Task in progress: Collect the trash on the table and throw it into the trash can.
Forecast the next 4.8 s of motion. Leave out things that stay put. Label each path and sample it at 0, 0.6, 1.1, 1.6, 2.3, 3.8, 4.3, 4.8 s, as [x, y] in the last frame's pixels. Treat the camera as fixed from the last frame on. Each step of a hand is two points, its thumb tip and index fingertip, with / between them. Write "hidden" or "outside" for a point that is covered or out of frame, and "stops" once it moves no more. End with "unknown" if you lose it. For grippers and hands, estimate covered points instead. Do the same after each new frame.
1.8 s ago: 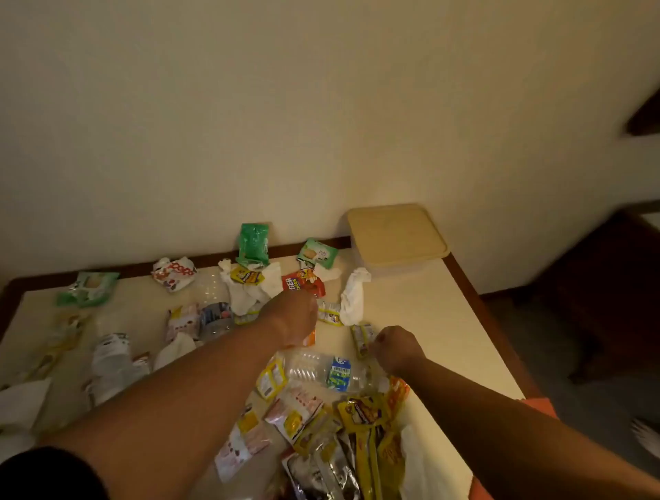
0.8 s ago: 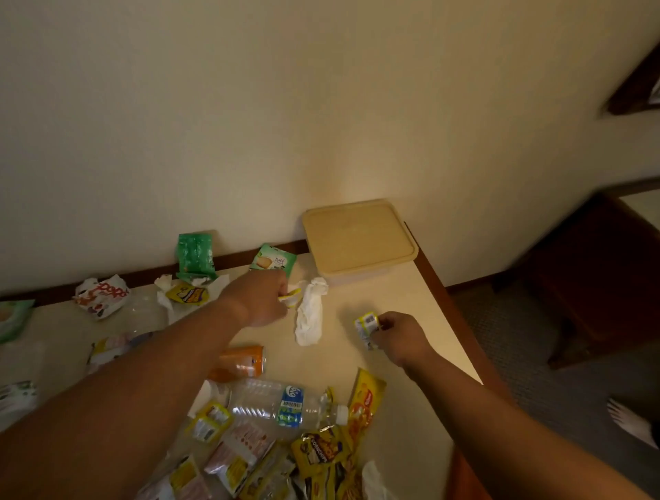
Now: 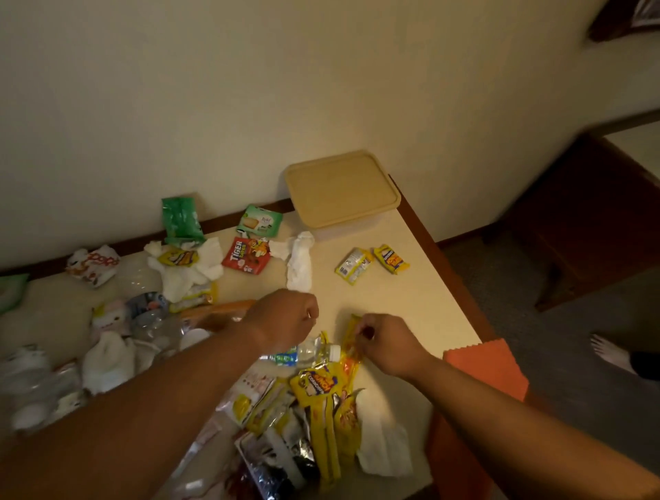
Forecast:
pale yellow sachet: hidden hidden hidden hidden hidden [228, 259] [404, 278] [407, 283]
small white and pink Popo packet: [247, 397] [247, 397] [247, 397] [247, 397] [247, 397] [166, 281] [364, 275] [373, 305]
left hand: [313, 318]/[314, 318] [249, 422]/[265, 408] [225, 420]/[230, 415] [178, 387]/[176, 386] [212, 406]/[203, 378] [151, 301]/[158, 294] [363, 288]/[355, 272] [290, 323]/[294, 315]
right hand: [362, 343]/[354, 344] [355, 417]/[351, 400] [326, 395]/[338, 375] [347, 346]/[337, 336] [271, 371]/[263, 372] [230, 272]/[232, 257] [398, 280]/[408, 281] [382, 284]/[376, 279]

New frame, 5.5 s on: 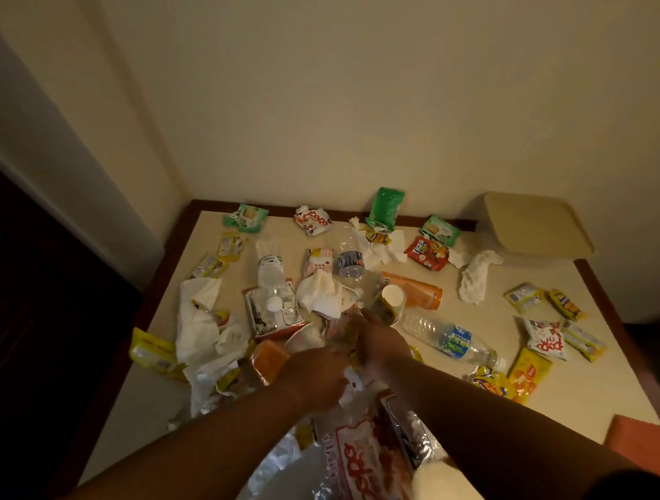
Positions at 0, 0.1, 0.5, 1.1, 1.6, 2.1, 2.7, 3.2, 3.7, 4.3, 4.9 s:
small white and pink Popo packet: [353, 383] [355, 382] [363, 378] [472, 327] [529, 305] stops
small white and pink Popo packet: [342, 328] [339, 326] [352, 325] [529, 311] [573, 327] [563, 323] stops
silver and red snack packet: [274, 311] [274, 311] [274, 311] [274, 311] [274, 311] [274, 311] [274, 311] [274, 310] [247, 298] [312, 238] [522, 313]
small white and pink Popo packet: [319, 261] [319, 261] [319, 261] [319, 261] [319, 261] [319, 261] [319, 261] [317, 255] [312, 257] [374, 236] [578, 343]
left hand: [346, 376]/[347, 363] [355, 383]/[351, 369] [351, 386]/[352, 353] [492, 318]/[486, 308] [528, 305]/[525, 303] [320, 290]/[324, 287] [253, 320]/[245, 324] [266, 315]/[252, 317] [237, 290]/[234, 294] [305, 231]/[301, 242] [522, 300]/[522, 298]
right hand: [355, 353]/[350, 313] [356, 344]/[350, 312] [366, 335]/[363, 329] [572, 322]/[560, 326] [595, 344]/[590, 354] [402, 289]/[393, 293] [326, 281]/[322, 275] [319, 272]/[317, 261] [307, 271]/[304, 252] [389, 226]/[387, 227] [609, 376]/[607, 365]

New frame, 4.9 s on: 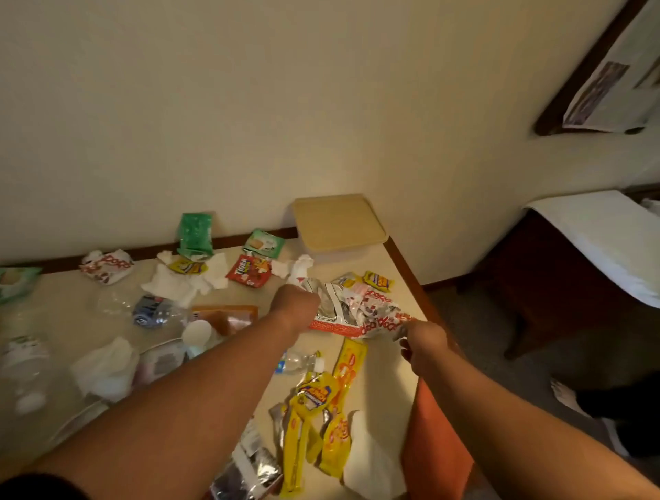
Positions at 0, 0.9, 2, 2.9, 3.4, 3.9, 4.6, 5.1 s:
silver and red snack packet: [335, 307] [363, 279] stops
small white and pink Popo packet: [387, 318] [393, 269] stops
silver and red snack packet: [247, 466] [247, 466] [230, 451] [272, 397] [405, 335] [425, 313] [419, 329] [419, 329]
small white and pink Popo packet: hidden hidden hidden [116, 412] [327, 337] [395, 315] [386, 350] [386, 350]
left hand: [315, 300]/[315, 298] [119, 395]/[127, 389] outside [95, 379]/[123, 374] [312, 330]/[314, 316] [386, 329]/[385, 317] [228, 430]/[237, 416] outside/[204, 468]
right hand: [397, 345]/[397, 334] [247, 381]/[238, 389] [218, 447]/[215, 434] [273, 374]/[286, 383] [418, 336]/[423, 332] [411, 348]/[410, 329] [311, 430]/[335, 392] [282, 453]/[299, 417]

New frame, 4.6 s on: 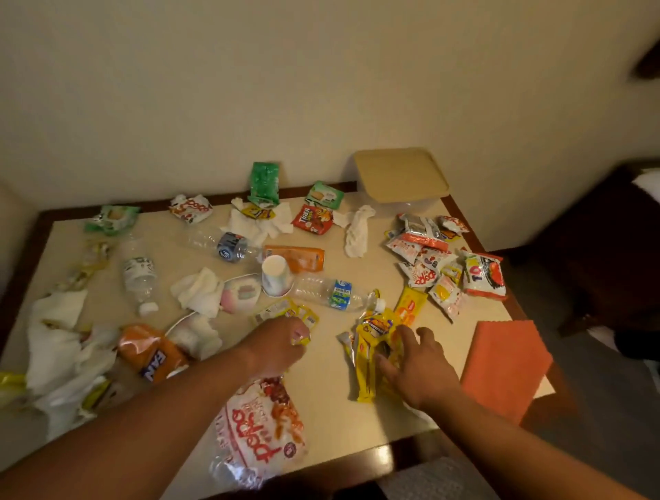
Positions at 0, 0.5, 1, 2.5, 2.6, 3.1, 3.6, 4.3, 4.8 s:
large clear Popo bag: [260, 428] [260, 428] [264, 384] outside outside outside hidden hidden hidden
bunch of long yellow wrappers: [374, 345] [370, 340] [377, 331] outside outside outside outside hidden hidden
white tissue: [149, 421] [149, 421] [149, 421] [149, 421] [149, 421] [149, 421] [149, 421] [149, 421] [80, 449]
left hand: [302, 347]/[308, 337] [255, 429]/[281, 376] [268, 382]/[278, 348] outside outside outside outside outside [112, 461]/[85, 381]
right hand: [376, 354]/[396, 328] [347, 373]/[360, 347] [386, 350]/[376, 340] outside outside outside outside outside [137, 430]/[151, 365]

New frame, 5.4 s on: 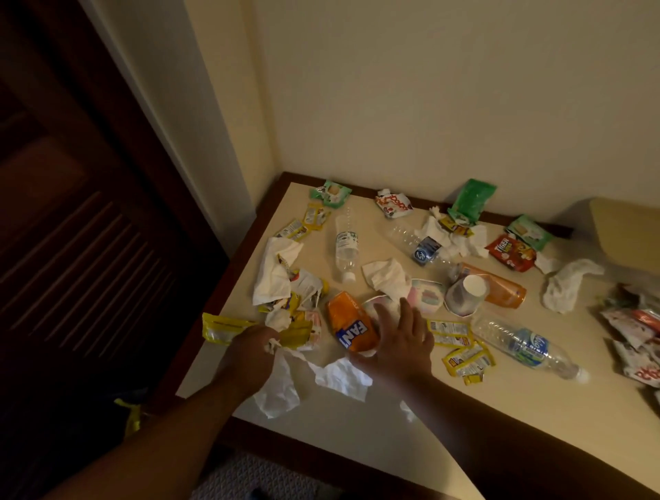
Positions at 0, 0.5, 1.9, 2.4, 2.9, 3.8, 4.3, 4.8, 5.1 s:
crushed orange Fanta can: [352, 324] [370, 317] [108, 351] [85, 401] [74, 469] hidden hidden hidden hidden
yellow wrapper with white tissue: [229, 329] [230, 328] [41, 378] [28, 413] [69, 418] hidden hidden hidden hidden
white tissue: [343, 377] [343, 377] [59, 423] [63, 463] [92, 448] hidden hidden hidden hidden
white napkin with yellow foil wrappers: [276, 270] [276, 270] [276, 270] [276, 270] [276, 270] [276, 270] [293, 271] [295, 266] [277, 250]
flattened paper cup: [381, 311] [381, 311] [381, 311] hidden hidden [387, 306] [387, 299] [396, 284] [383, 251]
crumpled white tissue: [386, 277] [386, 277] [386, 277] [386, 277] [386, 277] [386, 277] [386, 277] [386, 271] [361, 230]
left hand: [268, 345]/[277, 339] [265, 355]/[262, 338] [52, 408]/[54, 397] [44, 442]/[49, 436] [55, 438]/[69, 430] [272, 320]/[289, 277] [287, 302]/[299, 284] [286, 284]/[285, 281] [264, 275]/[268, 263]
right hand: [349, 353]/[378, 308] [370, 350]/[388, 311] [88, 386]/[126, 363] [69, 440]/[97, 414] [108, 413]/[106, 408] [367, 334]/[382, 302] [381, 314]/[400, 268] [398, 294]/[401, 282] [374, 261]/[379, 240]

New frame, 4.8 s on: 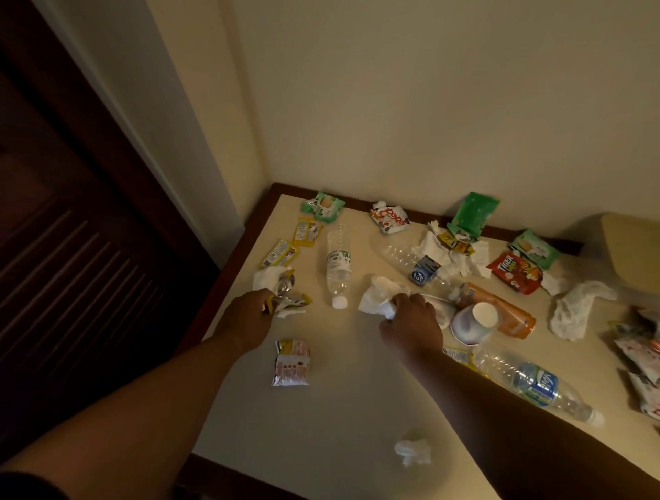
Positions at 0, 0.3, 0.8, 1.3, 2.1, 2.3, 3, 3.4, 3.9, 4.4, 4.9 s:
white napkin with yellow foil wrappers: [280, 290] [259, 276] [26, 387] [52, 474] hidden hidden hidden hidden hidden hidden hidden
flattened paper cup: [390, 308] [367, 279] outside outside hidden hidden hidden hidden hidden hidden hidden
crumpled white tissue: [379, 295] [349, 255] [33, 389] [67, 449] hidden hidden hidden hidden hidden hidden hidden
pair of empty yellow sachets: [294, 242] [294, 242] [294, 242] [294, 242] [294, 242] [294, 242] [294, 242] [304, 231] [293, 250] [122, 310] [35, 462]
flattened pink and white paper cup: [421, 314] [421, 314] [421, 314] [421, 314] [421, 314] [421, 314] [428, 304] [425, 299] [391, 269] [142, 356] [45, 471]
left hand: [270, 310]/[270, 307] [244, 305]/[248, 292] [17, 422]/[28, 399] outside/[72, 473] [90, 346]/[108, 332] [171, 304]/[188, 295] [303, 266]/[303, 228] [306, 246]/[305, 239] [279, 263]/[285, 258] [105, 329]/[105, 323] [30, 494]/[24, 494]
right hand: [391, 322]/[395, 308] [363, 292]/[369, 268] [66, 415]/[71, 398] [44, 490]/[83, 464] [112, 337]/[99, 336] [216, 301]/[204, 297] [389, 313]/[398, 291] [388, 316]/[394, 294] [397, 281]/[387, 257] [164, 343]/[156, 323] [53, 459]/[62, 439]

